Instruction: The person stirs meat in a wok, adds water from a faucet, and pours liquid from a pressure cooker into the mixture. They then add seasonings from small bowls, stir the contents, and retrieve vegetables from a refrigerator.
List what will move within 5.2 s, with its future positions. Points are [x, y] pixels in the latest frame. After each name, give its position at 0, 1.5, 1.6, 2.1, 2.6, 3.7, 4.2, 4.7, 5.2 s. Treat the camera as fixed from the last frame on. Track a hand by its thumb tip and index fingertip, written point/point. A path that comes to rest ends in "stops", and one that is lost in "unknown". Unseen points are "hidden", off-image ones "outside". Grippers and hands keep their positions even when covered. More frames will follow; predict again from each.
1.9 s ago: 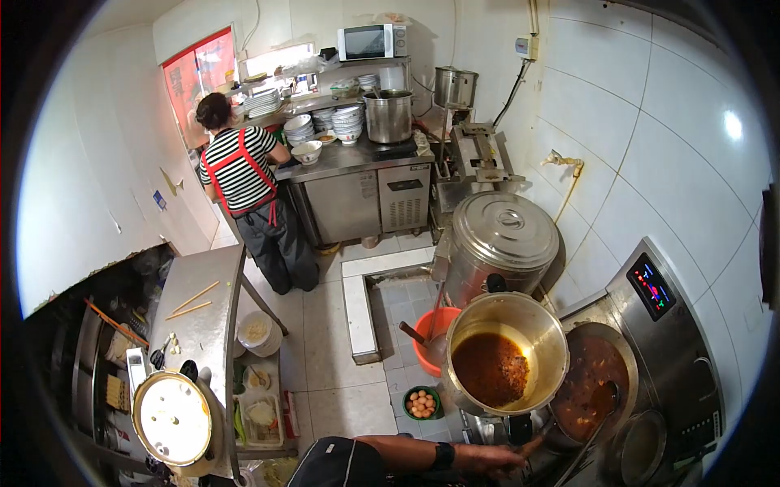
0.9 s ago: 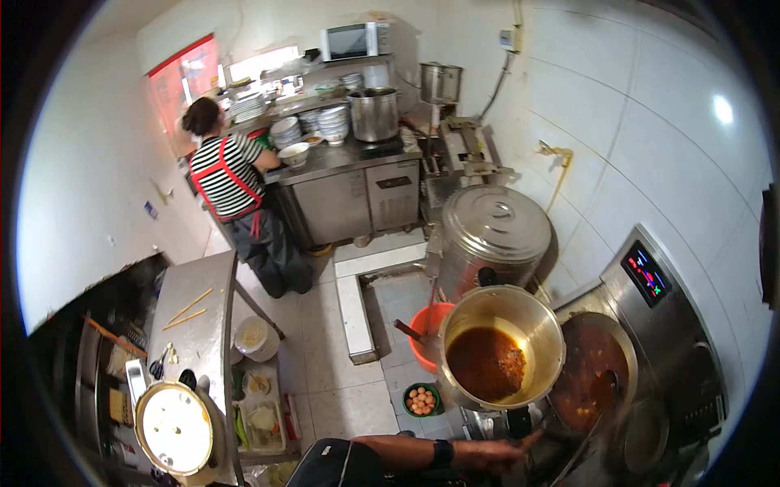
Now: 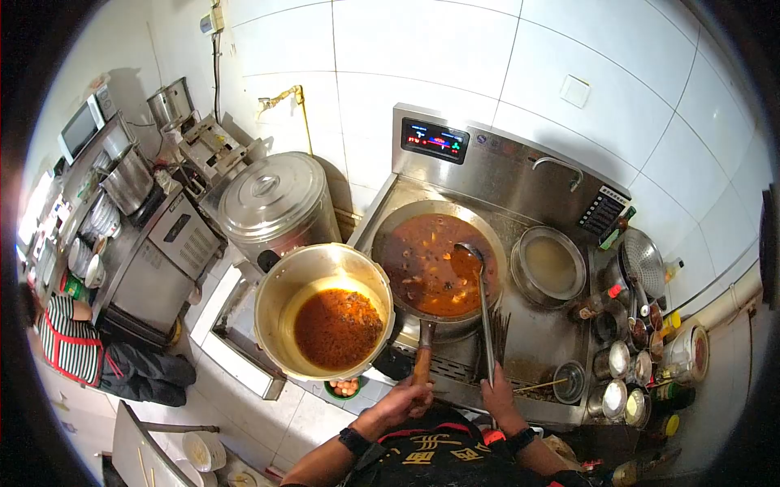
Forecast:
left hand: [430, 385]/[428, 386] [430, 386]/[430, 384] [429, 386]/[430, 384] [428, 385]/[431, 383] [428, 385]/[431, 383] [429, 386]/[434, 381] [428, 386]/[433, 381] [428, 385]/[430, 383] [404, 381]/[414, 385]

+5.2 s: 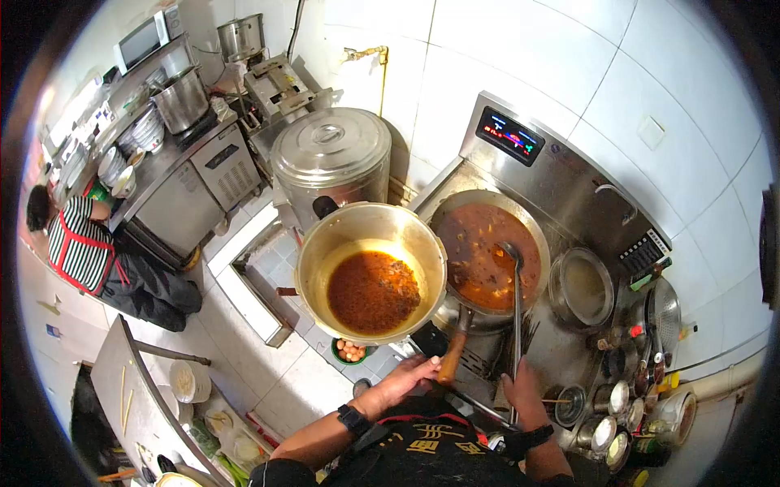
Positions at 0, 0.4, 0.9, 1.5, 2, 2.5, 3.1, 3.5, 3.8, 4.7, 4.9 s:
long steel ladle: [518, 317] [512, 329] [512, 329] [512, 329] [512, 329] [512, 329] [512, 329] [519, 317] [519, 315] [541, 293] [525, 299]
left hand: [438, 360]/[444, 367] [428, 352]/[435, 367] [427, 352]/[432, 367] [402, 400]/[414, 397] [269, 428]/[277, 398] [263, 421]/[271, 408] [312, 404]/[320, 389] [392, 396]/[397, 383] [414, 392]/[420, 379] [276, 411]/[283, 414] [281, 427]/[290, 427]
right hand: [508, 373]/[525, 350] [468, 273]/[454, 239] [473, 294]/[441, 266] [448, 368]/[438, 331] [385, 422]/[359, 405] [361, 460]/[339, 468] [436, 396]/[431, 376] [513, 373]/[528, 357] [508, 381]/[526, 361] [533, 350]/[546, 340] [519, 355]/[530, 343]

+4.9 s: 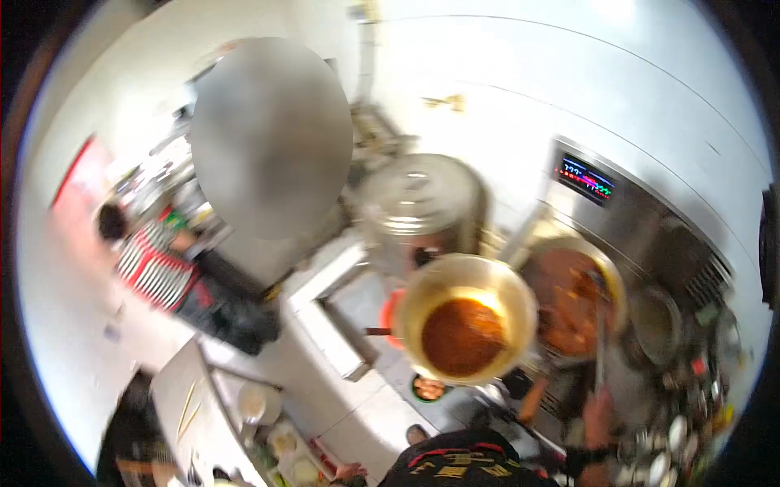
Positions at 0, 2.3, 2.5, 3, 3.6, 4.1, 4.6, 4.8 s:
left hand: [354, 455]/[362, 455] outside unknown
right hand: [592, 394]/[603, 382] [355, 446]/[356, 438] unknown

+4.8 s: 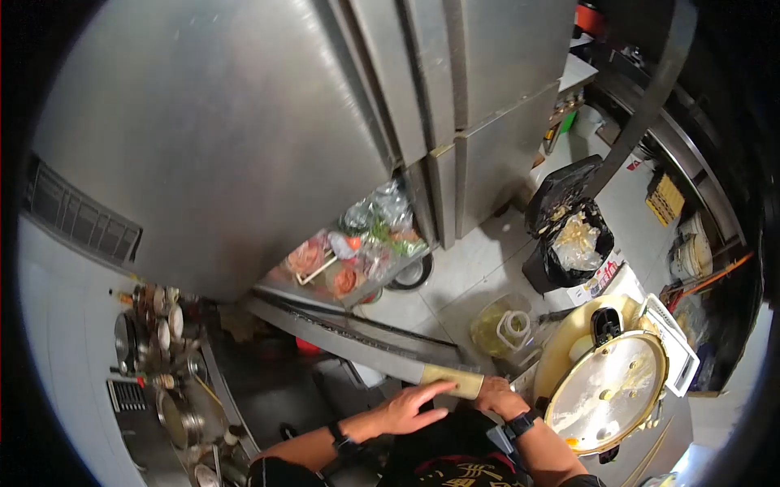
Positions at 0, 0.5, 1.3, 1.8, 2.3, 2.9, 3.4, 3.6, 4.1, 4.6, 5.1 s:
stainless steel refrigerator door: [360, 346] [318, 388] [327, 302] [370, 273] [370, 273] [370, 273] [370, 273] [370, 273] [293, 348] [255, 445] [313, 395]
clear plastic bag of leafy greens: [366, 214] hidden hidden [378, 201] [361, 222] hidden hidden hidden hidden hidden hidden
left hand: [444, 407]/[452, 380] outside/[341, 482] [324, 328]/[323, 323] [346, 265]/[359, 265] [341, 268]/[352, 266] [334, 195]/[336, 191] [370, 213]/[364, 212] [371, 218]/[364, 222] [261, 373]/[255, 353] [318, 476]/[304, 461] outside
right hand: [474, 396]/[473, 389] [409, 334]/[409, 331] [347, 210]/[348, 202] [358, 230]/[357, 220] [342, 261]/[342, 248] [373, 208]/[371, 199] [393, 205]/[391, 198] [397, 222]/[395, 213] [360, 299]/[361, 298] [281, 464]/[268, 456] [380, 391]/[371, 379]

